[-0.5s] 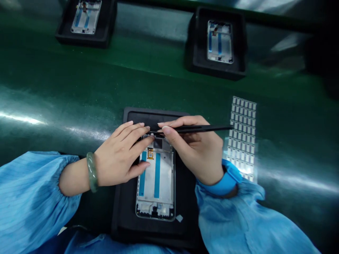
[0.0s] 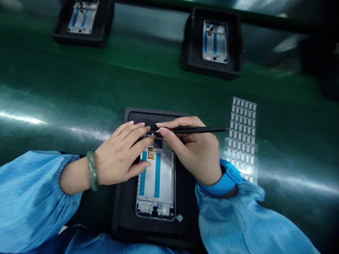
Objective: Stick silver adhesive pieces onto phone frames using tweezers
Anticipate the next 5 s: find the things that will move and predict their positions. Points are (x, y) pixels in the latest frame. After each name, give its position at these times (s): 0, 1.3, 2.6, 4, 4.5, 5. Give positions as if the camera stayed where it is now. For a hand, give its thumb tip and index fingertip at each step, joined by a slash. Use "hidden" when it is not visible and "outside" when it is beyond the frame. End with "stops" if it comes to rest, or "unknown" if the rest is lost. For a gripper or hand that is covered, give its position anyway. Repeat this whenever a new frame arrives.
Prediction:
black tweezers: (190, 131) (190, 136) (195, 135) (209, 128) (224, 119) hidden
black tray with phone frame: (155, 176) (155, 176) (155, 176) (155, 176) (155, 176) (124, 138)
left hand: (151, 165)/(154, 138) (147, 157)/(154, 140) (149, 158)/(153, 139) (147, 151)/(153, 140) (150, 152)/(158, 142) (162, 139)/(156, 131)
right hand: (162, 131)/(166, 127) (162, 132)/(164, 130) (166, 130)/(169, 130) (175, 124)/(177, 124) (192, 111)/(194, 112) (281, 111)/(318, 113)

